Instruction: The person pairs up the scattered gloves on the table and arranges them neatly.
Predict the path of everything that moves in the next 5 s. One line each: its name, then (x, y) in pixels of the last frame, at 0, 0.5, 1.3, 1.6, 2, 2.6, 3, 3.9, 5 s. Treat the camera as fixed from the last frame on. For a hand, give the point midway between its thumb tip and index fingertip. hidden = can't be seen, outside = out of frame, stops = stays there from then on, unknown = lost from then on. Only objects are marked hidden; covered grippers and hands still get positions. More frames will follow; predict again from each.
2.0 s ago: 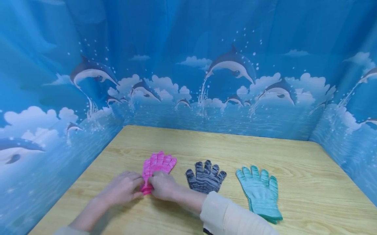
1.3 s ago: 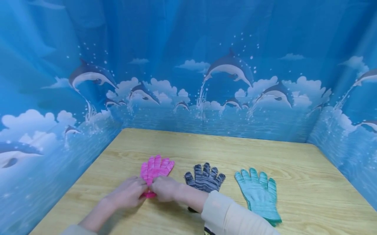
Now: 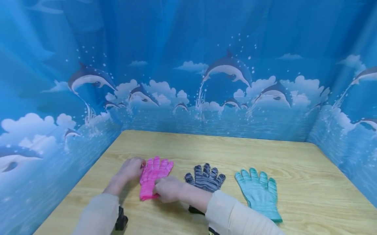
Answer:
left hand: (143, 168) (142, 168) (143, 172) (146, 166) (152, 162) (149, 160) (149, 162) (148, 169) (155, 159)

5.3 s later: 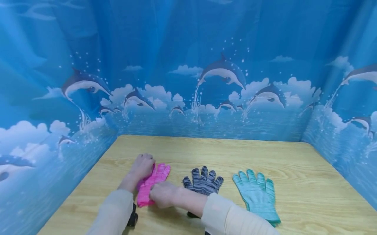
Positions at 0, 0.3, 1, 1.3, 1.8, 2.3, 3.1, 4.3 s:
left hand: (152, 165) (158, 163) (161, 164) (158, 162) (159, 164) (160, 164) (161, 164) (166, 168)
right hand: (156, 203) (156, 203) (155, 204) (153, 203) (154, 205) (154, 209) (153, 212) (155, 212)

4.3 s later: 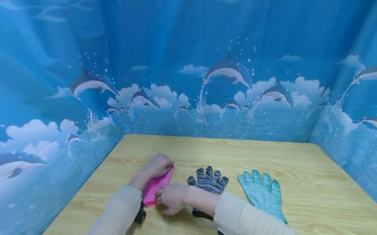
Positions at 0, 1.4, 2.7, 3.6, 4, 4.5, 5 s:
left hand: (171, 167) (155, 182) (156, 191) (158, 203) stops
right hand: (160, 211) (161, 191) (169, 185) (173, 168) (171, 167) stops

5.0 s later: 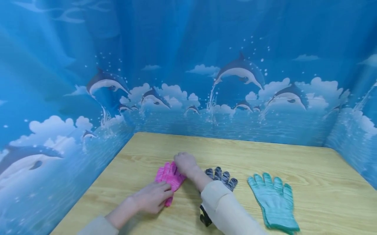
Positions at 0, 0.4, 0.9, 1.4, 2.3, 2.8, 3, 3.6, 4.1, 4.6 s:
left hand: (167, 201) (166, 201) (167, 201) (167, 199) (157, 182) (157, 186) (157, 186) (157, 186) (157, 186) (158, 182)
right hand: (178, 165) (178, 171) (183, 173) (181, 176) (168, 207) (167, 207) (166, 205) (168, 202) (169, 205) (168, 206)

